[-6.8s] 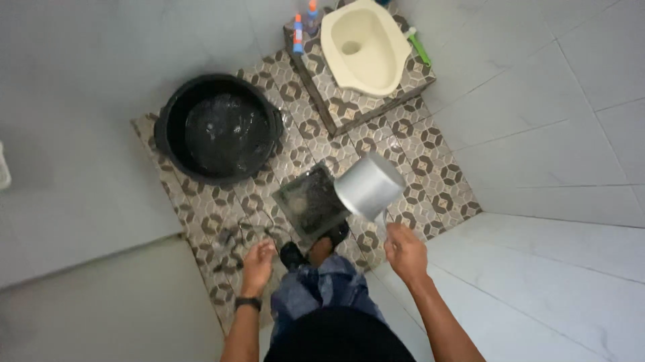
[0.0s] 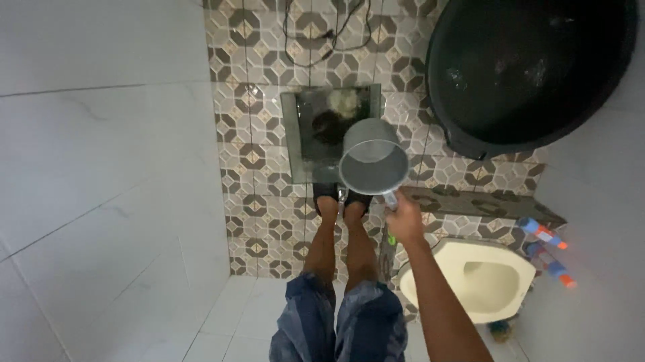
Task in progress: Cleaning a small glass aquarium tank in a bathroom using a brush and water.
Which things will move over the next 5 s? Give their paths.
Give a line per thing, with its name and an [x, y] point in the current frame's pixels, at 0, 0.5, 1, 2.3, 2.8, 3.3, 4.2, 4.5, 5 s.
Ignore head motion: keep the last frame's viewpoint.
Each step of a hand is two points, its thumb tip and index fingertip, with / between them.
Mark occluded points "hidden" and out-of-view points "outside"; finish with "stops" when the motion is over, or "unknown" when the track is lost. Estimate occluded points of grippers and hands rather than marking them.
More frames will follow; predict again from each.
grey plastic water dipper: [373, 159] [363, 140] [370, 155] [362, 134] [497, 88] stops
green scrub brush with white bristles: [392, 233] [398, 250] [356, 235] [373, 228] [483, 178] [349, 170] [343, 114] [322, 137] [317, 121]
right hand: [388, 208]/[391, 190] [386, 218]/[400, 193] [354, 210]/[363, 196] [370, 211]/[365, 208] [473, 163]/[499, 147] [343, 182]/[364, 152] [336, 137]/[341, 132] [324, 154]/[327, 153] [312, 134]/[317, 122]

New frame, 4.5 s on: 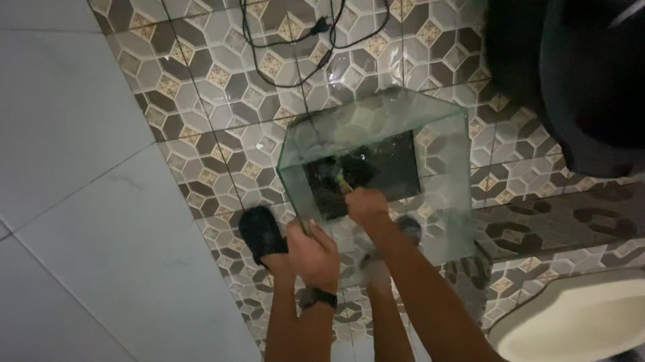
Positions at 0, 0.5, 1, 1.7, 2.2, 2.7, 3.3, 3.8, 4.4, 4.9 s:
green scrub brush with white bristles: [342, 181] [330, 161] [382, 158] [375, 158] [356, 168] [398, 177] [423, 239] [442, 246] [443, 254] [421, 282]
left hand: [311, 219]/[302, 217] [313, 217]/[305, 216] [312, 216]/[305, 217] [314, 218]/[301, 214] [315, 218]/[307, 218] [313, 218]/[307, 217] [309, 222]/[304, 217] [311, 217]/[300, 217] [309, 221]/[300, 224] [399, 291]/[383, 266]
right hand: [353, 207]/[355, 203] [328, 183]/[330, 163] [380, 171]/[388, 184] [368, 173]/[377, 156] [367, 182]/[361, 171] [407, 207]/[406, 186] [446, 289]/[445, 253] [467, 291]/[468, 255] [465, 295]/[464, 264] [432, 317]/[422, 295]

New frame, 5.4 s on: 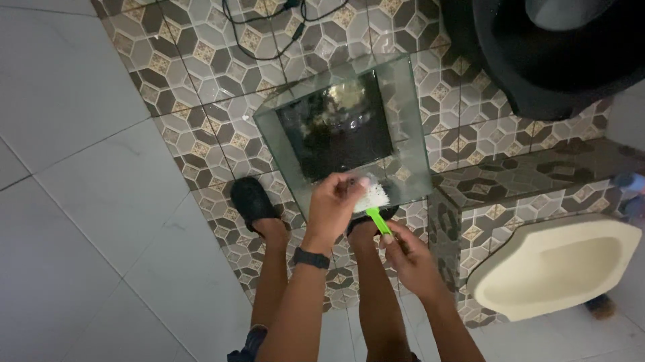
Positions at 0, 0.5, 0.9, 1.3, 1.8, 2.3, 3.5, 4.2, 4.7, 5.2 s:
green scrub brush with white bristles: [376, 216] [382, 217] [381, 223] [384, 220] [388, 217] [387, 167] [374, 203] [382, 203] [387, 210] [395, 211]
left hand: [365, 183]/[357, 181] [340, 176]/[343, 170] [370, 183]/[370, 179] [381, 191]/[379, 172] [370, 191]/[373, 175] [342, 187]/[339, 179] [345, 174]/[352, 176] [358, 176]/[355, 168] [356, 175]/[360, 179] [350, 171]/[357, 177]
right hand: [387, 241]/[383, 224] [389, 242]/[385, 226] [390, 246]/[384, 228] [392, 238]/[389, 220] [395, 236]/[394, 217] [400, 201]/[400, 179] [392, 226]/[381, 210] [394, 218]/[381, 204] [397, 224]/[382, 219] [401, 221]/[388, 217]

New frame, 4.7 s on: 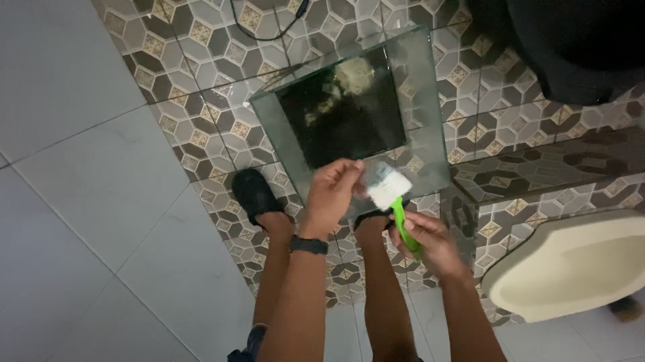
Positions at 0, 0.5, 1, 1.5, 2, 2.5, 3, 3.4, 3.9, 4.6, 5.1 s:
green scrub brush with white bristles: [397, 207] [405, 208] [391, 197] [403, 190] [402, 188] [398, 197] [408, 186] [310, 172] [315, 170] [297, 122] [297, 117]
left hand: [363, 168]/[367, 173] [356, 164]/[364, 170] [375, 181]/[371, 156] [365, 174]/[367, 165] [372, 165]/[373, 165] [381, 165]/[374, 162] [330, 158]/[318, 151] [259, 128]/[263, 122] [261, 125]/[270, 125] stops
right hand: [407, 222]/[392, 216] [412, 219]/[398, 214] [412, 221]/[407, 201] [422, 218]/[422, 196] [408, 222]/[413, 199] [404, 227]/[408, 203] [414, 227]/[416, 198] [340, 188]/[331, 180] [343, 180]/[337, 179] [318, 136]/[316, 137] [320, 124]/[314, 124]

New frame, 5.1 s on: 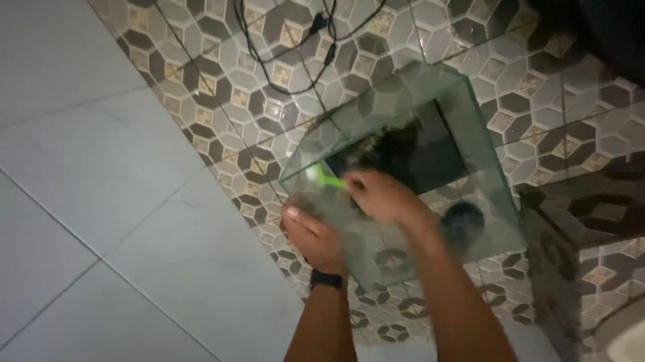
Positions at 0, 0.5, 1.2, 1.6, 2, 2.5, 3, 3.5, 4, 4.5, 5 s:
green scrub brush with white bristles: [328, 179] [321, 172] [318, 164] [321, 161] [320, 208] [345, 236] [354, 260] [352, 258] [346, 250] [334, 223] [336, 179]
left hand: [293, 204]/[299, 192] [292, 203]/[297, 191] [291, 205]/[294, 195] [293, 203]/[300, 194] [291, 205]/[297, 194] [290, 205]/[295, 193] [291, 208]/[291, 191] [289, 204]/[298, 186] [292, 201]/[298, 197] [300, 209]/[307, 206] [322, 207]/[307, 197]
right hand: [352, 184]/[347, 181] [345, 190]/[347, 190] [347, 175]/[354, 178] [338, 174]/[337, 168] [362, 243]/[341, 208] [385, 268]/[370, 241] [391, 287]/[373, 252] [395, 285]/[373, 253] [392, 278]/[373, 250] [377, 254]/[354, 217] [363, 205]/[357, 193]

